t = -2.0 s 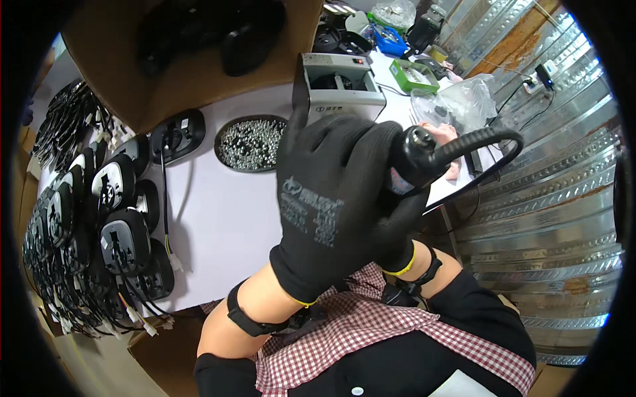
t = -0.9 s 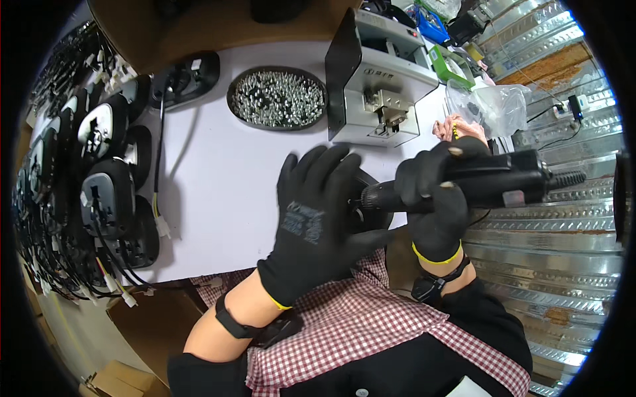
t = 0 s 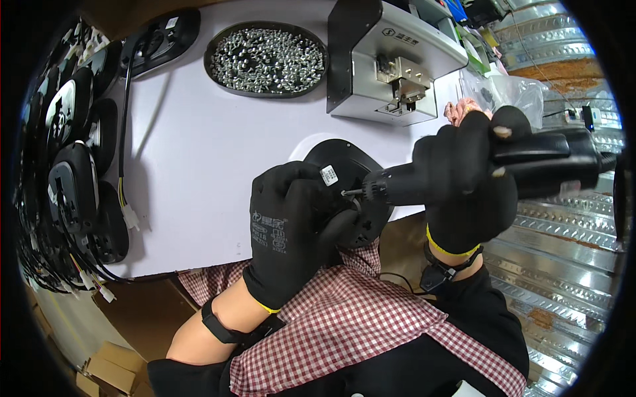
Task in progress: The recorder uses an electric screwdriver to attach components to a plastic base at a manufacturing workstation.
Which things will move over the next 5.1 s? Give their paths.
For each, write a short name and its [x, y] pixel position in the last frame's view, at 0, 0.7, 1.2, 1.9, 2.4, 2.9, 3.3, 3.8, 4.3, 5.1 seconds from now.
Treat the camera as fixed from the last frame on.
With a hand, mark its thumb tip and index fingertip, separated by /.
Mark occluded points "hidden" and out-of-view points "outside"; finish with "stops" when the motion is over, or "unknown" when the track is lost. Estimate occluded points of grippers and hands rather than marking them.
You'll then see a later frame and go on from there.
black electric screwdriver: [482, 171] [470, 220] [472, 211] [461, 215] [466, 209] [471, 186] [466, 160] [465, 221] [460, 196] [451, 182]
left hand: [339, 214]/[324, 196] [347, 215]/[322, 207] [345, 215]/[323, 199] [343, 216]/[321, 201] [341, 216]/[323, 208] [342, 218]/[327, 213] [335, 214]/[323, 211] [334, 215]/[319, 208] [336, 215]/[318, 212] [336, 224]/[322, 226]
right hand: [503, 177]/[497, 130] [455, 252]/[470, 199] [451, 248]/[479, 184] [449, 232]/[464, 176] [441, 243]/[471, 193] [504, 197]/[497, 148] [496, 154]/[490, 113] [417, 257]/[458, 191] [475, 209]/[474, 143] [503, 166]/[491, 155]

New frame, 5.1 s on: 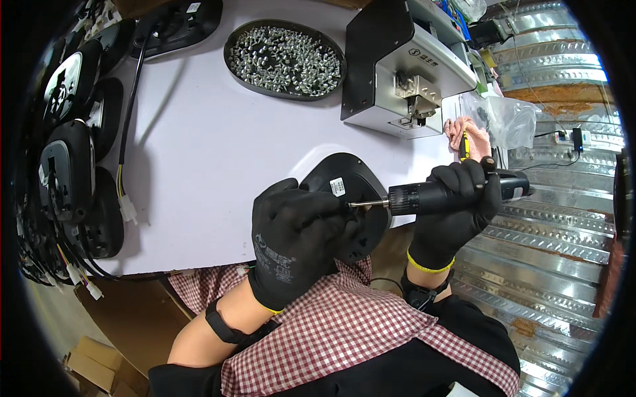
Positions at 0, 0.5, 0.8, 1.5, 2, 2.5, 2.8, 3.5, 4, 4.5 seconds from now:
black electric screwdriver: [452, 194] [445, 185] [453, 186] [441, 190] [462, 271] [462, 163] [482, 181] [519, 220] [518, 201] [514, 193]
left hand: [344, 228]/[332, 229] [341, 227]/[328, 225] [348, 234]/[339, 210] [346, 274]/[335, 273] [271, 337]/[256, 326] outside/[106, 392] unknown
right hand: [500, 182]/[489, 172] [489, 167]/[479, 162] [496, 170]/[485, 168] [493, 165]/[481, 171] [554, 256]/[531, 240] [520, 150]/[505, 119] unknown

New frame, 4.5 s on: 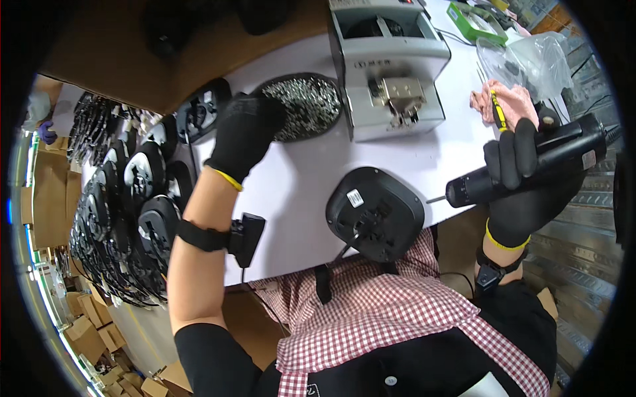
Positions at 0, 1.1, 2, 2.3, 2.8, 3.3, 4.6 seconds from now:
black electric screwdriver: [525, 164] [505, 226] [476, 208] [444, 196] [394, 217] [376, 226] [392, 234]
left hand: [278, 119]/[279, 116] [333, 229]/[358, 233] [369, 240]/[343, 218] [370, 234]/[350, 221] [368, 227]/[346, 216] [366, 224]/[350, 219] [367, 231]/[355, 226]
right hand: [580, 152]/[547, 121] [585, 284]/[589, 184] [565, 261]/[525, 166] [540, 242]/[468, 143] [450, 277]/[397, 181] [358, 247]/[375, 203] [361, 261]/[390, 208]

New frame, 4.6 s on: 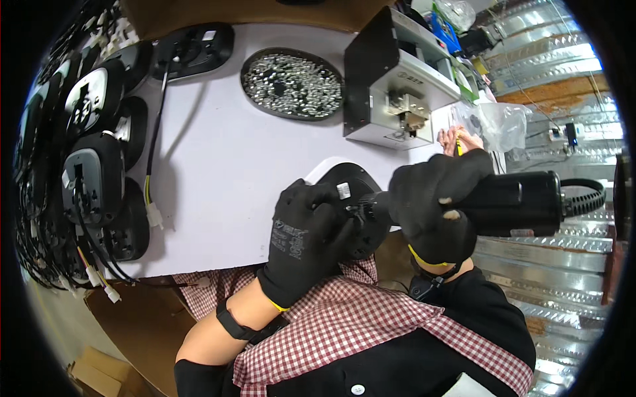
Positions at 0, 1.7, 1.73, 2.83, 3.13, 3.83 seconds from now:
black electric screwdriver: [467, 205] [500, 205] [499, 207] [433, 239] [426, 225] [393, 209]
black plastic housing with cable: [351, 206] [350, 209] [352, 210] [329, 257] [319, 241] [150, 344]
left hand: [346, 225]/[337, 218] [322, 243]/[315, 230] [321, 241]/[315, 230] [251, 278]/[261, 268] [250, 287]/[251, 270] [136, 359]/[142, 356]
right hand: [450, 225]/[448, 190] [519, 216]/[513, 182] [514, 214]/[506, 180] [408, 273]/[390, 220] [393, 260]/[380, 200] [388, 210]/[368, 156]

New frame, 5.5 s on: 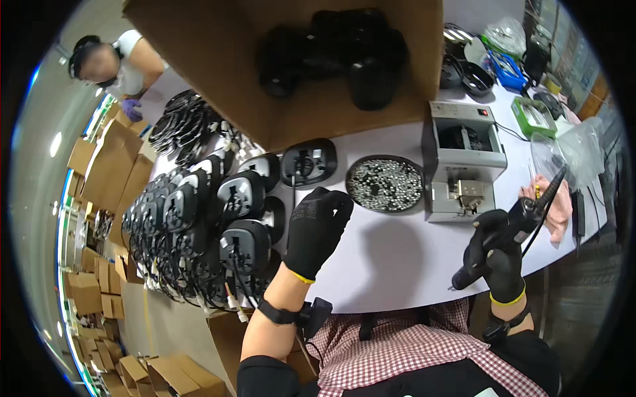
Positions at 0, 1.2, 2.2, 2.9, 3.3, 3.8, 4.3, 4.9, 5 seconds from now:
black electric screwdriver: [499, 243] [502, 229] [524, 224] [540, 249] [561, 240] [536, 198] [511, 192] [467, 191] [463, 193]
black plastic housing with cable: [308, 162] [308, 162] [313, 162] [304, 176] [418, 263] stops
left hand: [347, 209]/[347, 198] [377, 182]/[380, 166] [315, 194]/[322, 143] [315, 199]/[319, 170] [412, 296]/[427, 233] [419, 292]/[422, 234] [420, 293]/[418, 236] [424, 274]/[417, 244] [423, 275]/[417, 245]
right hand: [486, 263]/[477, 221] [495, 236]/[488, 193] [521, 226]/[512, 194] [524, 260]/[523, 219] [554, 242]/[552, 205] [488, 218]/[500, 181] [476, 196]/[477, 165] [417, 215]/[425, 190] [417, 218]/[424, 190]

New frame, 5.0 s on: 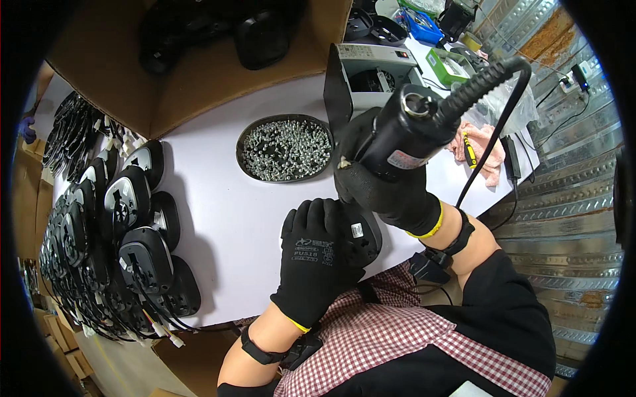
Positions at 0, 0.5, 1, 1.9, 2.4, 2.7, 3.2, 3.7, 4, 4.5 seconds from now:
black electric screwdriver: [394, 141] [485, 134] [486, 140] [465, 230] [522, 201] [494, 138] [421, 143] [389, 133] [360, 150] [486, 141]
left hand: [355, 246]/[340, 213] [359, 262]/[341, 203] [358, 259]/[342, 198] [361, 260]/[337, 192] [357, 257]/[343, 196] [354, 266]/[364, 205] [370, 265]/[377, 226] [368, 265]/[377, 226] [369, 262]/[379, 229] [377, 265]/[387, 222]
right hand: [336, 181]/[339, 144] [442, 136]/[440, 105] [450, 142]/[445, 111] [412, 241]/[425, 225] [531, 197]/[520, 165] [454, 128]/[459, 100] [388, 146]/[375, 115] [335, 163]/[333, 145] [306, 200]/[301, 158] [445, 135]/[452, 105]

